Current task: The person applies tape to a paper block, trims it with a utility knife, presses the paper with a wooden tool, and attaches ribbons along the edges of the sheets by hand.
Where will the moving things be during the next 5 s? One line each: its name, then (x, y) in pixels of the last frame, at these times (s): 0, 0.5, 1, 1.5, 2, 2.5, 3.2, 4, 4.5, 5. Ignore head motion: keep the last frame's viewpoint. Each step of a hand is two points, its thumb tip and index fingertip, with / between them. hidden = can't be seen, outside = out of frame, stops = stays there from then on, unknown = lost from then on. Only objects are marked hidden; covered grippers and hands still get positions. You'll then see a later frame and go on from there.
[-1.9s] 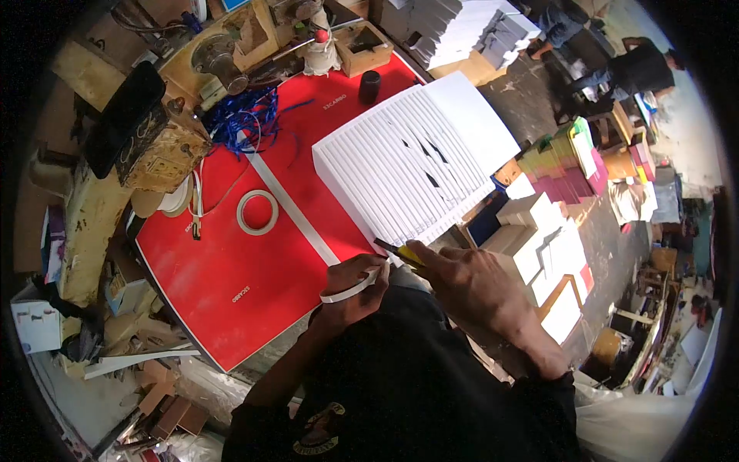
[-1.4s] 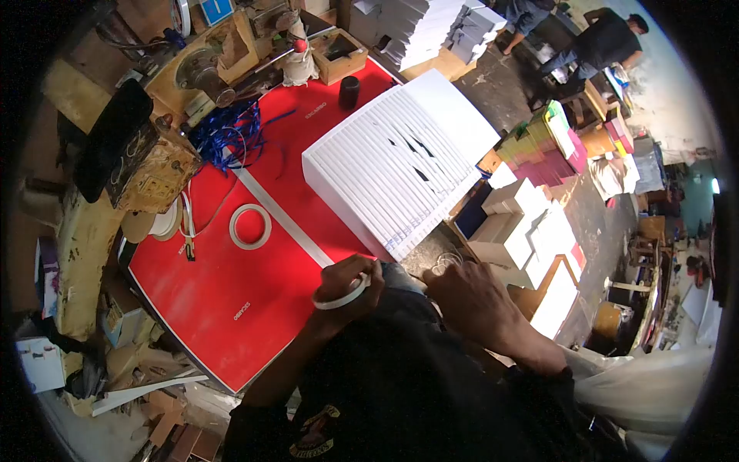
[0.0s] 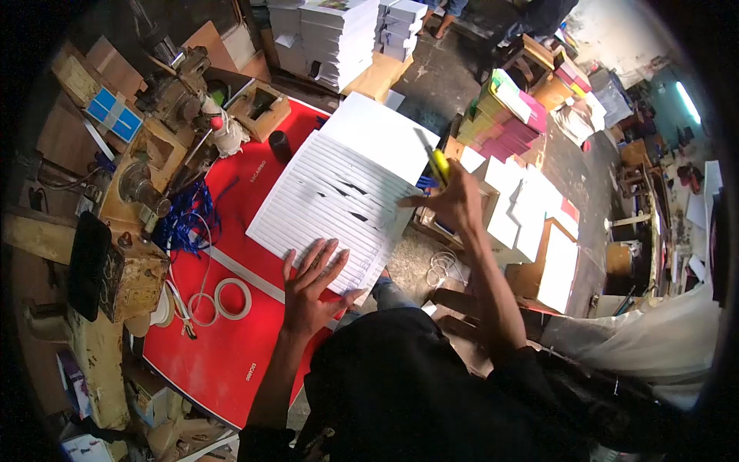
yellow utility knife: (440, 164) (451, 184) (397, 305) (403, 302) (392, 306) (356, 292) (378, 268) (294, 333) (276, 319) (284, 299)
tangled bundle of blue ribbons: (187, 219) (187, 219) (187, 219) (187, 219) (187, 219) (187, 219) (187, 219) (188, 223) (190, 269) (216, 351)
left hand: (358, 292)/(345, 254) (351, 293)/(348, 252) (348, 306)/(352, 267) (350, 302)/(352, 268) (349, 302)/(352, 268) (342, 293)/(309, 240) (342, 299)/(306, 244) (191, 239)/(166, 247) (211, 308)/(207, 307) (233, 399)/(228, 396)
right hand: (406, 202)/(437, 179) (440, 187)/(441, 192) (406, 324)/(376, 300) (405, 321)/(381, 299) (397, 307)/(386, 295) (358, 310)/(357, 284) (383, 284)/(374, 264) (320, 352)/(291, 329) (280, 329)/(266, 305) (301, 308)/(286, 292)

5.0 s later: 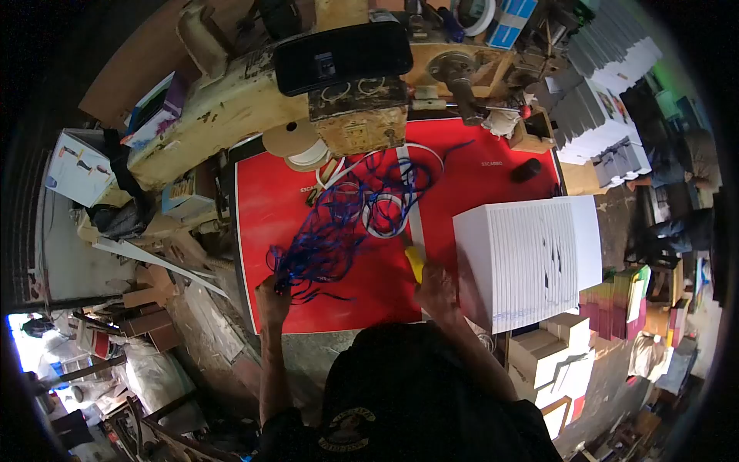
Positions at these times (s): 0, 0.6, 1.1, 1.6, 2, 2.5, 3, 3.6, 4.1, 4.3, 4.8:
tangled bundle of blue ribbons: (323, 237) (307, 247) (303, 271) (301, 267) (307, 249) (312, 248) (303, 244) stops
smaller tangle of blue ribbons: hidden (391, 179) (426, 158) (438, 168) stops
blue ribbon strip: hidden hidden hidden hidden (380, 223) (447, 210) (405, 248) (485, 218) (368, 263) (372, 262) (430, 259)
left hand: (284, 281)/(284, 275) (335, 277)/(304, 238) (314, 289)/(308, 277) (314, 286)/(308, 269) (304, 258)/(303, 240) (316, 252)/(303, 219) (378, 264)/(387, 252) (329, 224)/(325, 227) (309, 92)/(283, 27) (311, 94)/(300, 32) (440, 279)/(455, 238)
right hand: (418, 281)/(427, 262) (364, 227)/(351, 201) (419, 153)/(420, 135) (346, 249)/(337, 237) (386, 240)/(393, 236) (446, 242)/(449, 240) (430, 266)/(436, 246) (501, 242)/(510, 232) (366, 291)/(362, 281) (368, 295)/(364, 276) (446, 282)/(443, 268)

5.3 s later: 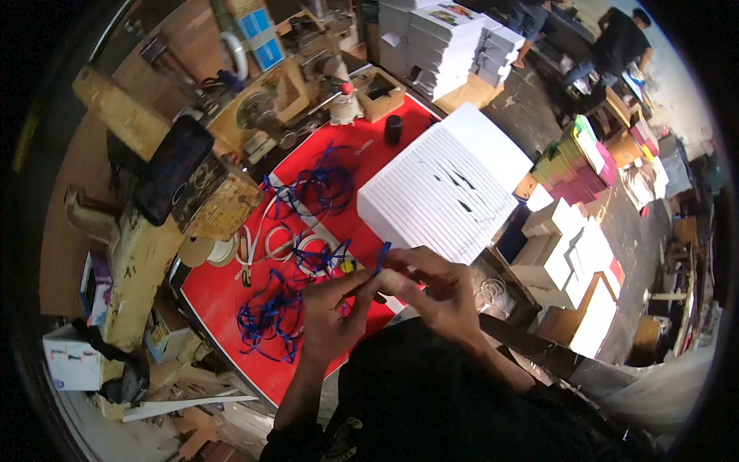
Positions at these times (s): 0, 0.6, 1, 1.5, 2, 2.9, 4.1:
blue ribbon strip: (379, 261) (547, 252) (595, 198) (546, 216) (542, 220) (516, 198) (517, 200)
left hand: (372, 283)/(380, 277) (429, 290)/(441, 276) (441, 222)/(429, 209) (548, 220)/(544, 211) (530, 209)/(525, 212) (503, 185)/(502, 174) (515, 192)/(511, 187)
right hand: (388, 281)/(383, 261) (626, 217)/(619, 214) (600, 227)/(607, 206) (563, 227)/(560, 207) (549, 230)/(546, 209) (522, 207)/(516, 212) (522, 205)/(516, 211)

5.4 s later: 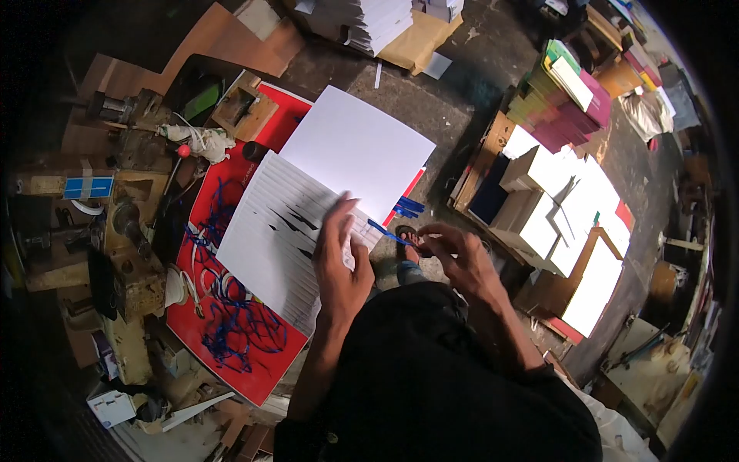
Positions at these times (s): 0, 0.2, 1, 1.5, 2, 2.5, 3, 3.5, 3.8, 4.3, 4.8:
blue ribbon strip: (388, 233) (398, 230) (386, 232) (382, 230) (338, 211) (319, 189) (380, 228) stops
blue ribbon strip: hidden hidden hidden hidden hidden hidden hidden hidden (246, 318) (226, 314) (235, 309)
left hand: (371, 242)/(363, 205) (376, 257)/(388, 218) (392, 264)/(402, 247) (407, 278)/(413, 265) (289, 192)/(283, 178) (258, 141)/(262, 144) (187, 365)/(194, 361) (194, 311)/(200, 308) (264, 320)/(261, 320) (238, 345)/(235, 339) (243, 337)/(241, 330)
right hand: (430, 242)/(425, 235) (441, 223)/(434, 211) (402, 240)/(385, 207) (409, 237)/(390, 228) (391, 238)/(386, 223) (387, 240)/(390, 212) (457, 337)/(412, 312) (376, 227)/(373, 200) (361, 207)/(362, 192) (235, 333)/(237, 321) (201, 296)/(195, 287)

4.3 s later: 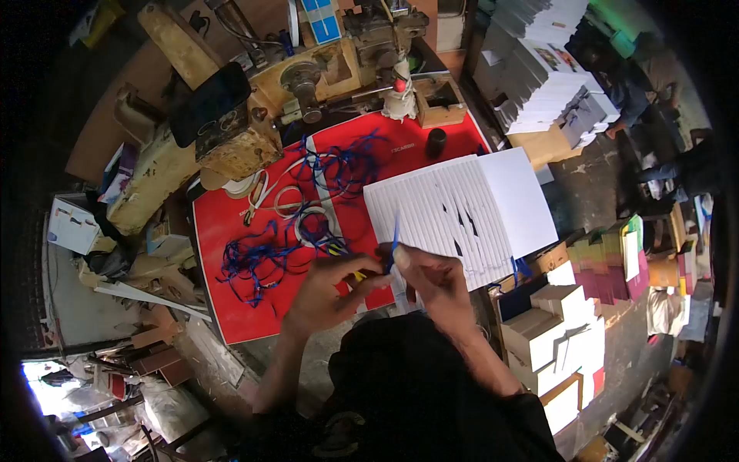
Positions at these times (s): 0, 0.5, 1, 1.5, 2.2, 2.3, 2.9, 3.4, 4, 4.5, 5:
blue ribbon strip: (394, 245) (427, 248) (587, 310) (511, 295) (514, 288) (517, 282) (517, 265) (517, 267) (517, 267) (512, 272) (511, 269)
left hand: (379, 280)/(380, 273) (353, 276)/(360, 268) (339, 241)/(338, 224) (503, 308)/(506, 300) (510, 282)/(505, 279) (514, 276)/(508, 274) (510, 249)/(513, 235) (511, 259)/(515, 236) (508, 257)/(514, 235) (496, 251)/(503, 228) (340, 264)/(330, 246)
right hand: (394, 268)/(389, 259) (481, 219)/(465, 206) (586, 350)/(584, 348) (511, 322)/(507, 315) (513, 296)/(509, 293) (511, 293)/(507, 290) (517, 275)/(509, 279) (515, 276)/(509, 279) (518, 269)/(513, 277) (520, 289)/(515, 285) outside/(483, 451)

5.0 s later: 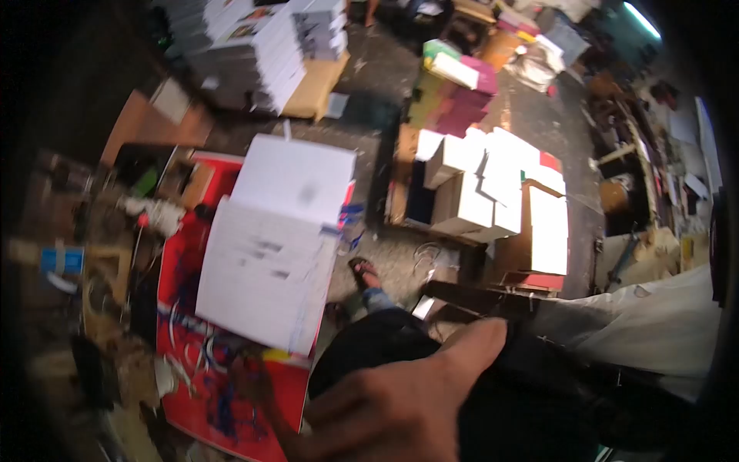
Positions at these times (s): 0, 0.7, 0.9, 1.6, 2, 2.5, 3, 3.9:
blue ribbon strip: hidden (221, 392) (228, 396) (244, 399) (212, 385) (198, 345) (201, 355) (212, 365)
left hand: (258, 358)/(238, 357) (224, 392)/(216, 384) (225, 393)/(213, 385) (115, 379)/(89, 391) (203, 388)/(207, 381) (196, 390)/(197, 387) (133, 392)/(131, 394) (197, 375)/(203, 366)
right hand: outside (245, 400)/(221, 383) (233, 393)/(209, 376) (226, 398)/(216, 392) (190, 389)/(159, 362) (175, 335)/(184, 352) (183, 360)/(202, 377) (193, 380)/(199, 377)

